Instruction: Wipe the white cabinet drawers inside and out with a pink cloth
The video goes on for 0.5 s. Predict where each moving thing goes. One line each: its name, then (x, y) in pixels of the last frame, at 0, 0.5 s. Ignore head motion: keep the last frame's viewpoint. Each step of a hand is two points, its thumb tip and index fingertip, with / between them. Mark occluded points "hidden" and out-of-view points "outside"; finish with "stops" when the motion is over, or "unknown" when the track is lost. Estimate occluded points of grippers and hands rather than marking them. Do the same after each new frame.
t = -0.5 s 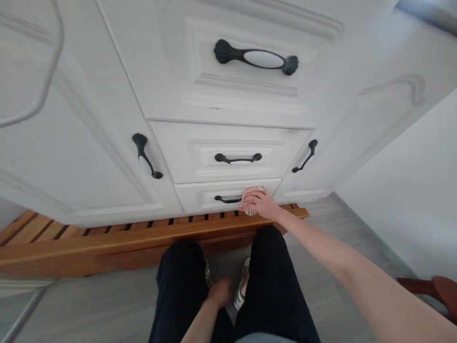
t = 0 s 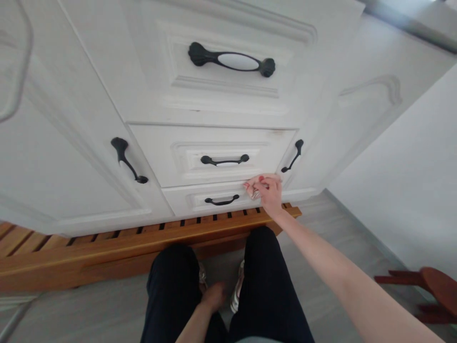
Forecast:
pink cloth: (257, 186) (250, 219)
right hand: (259, 192)/(253, 190) (245, 223)/(243, 222)

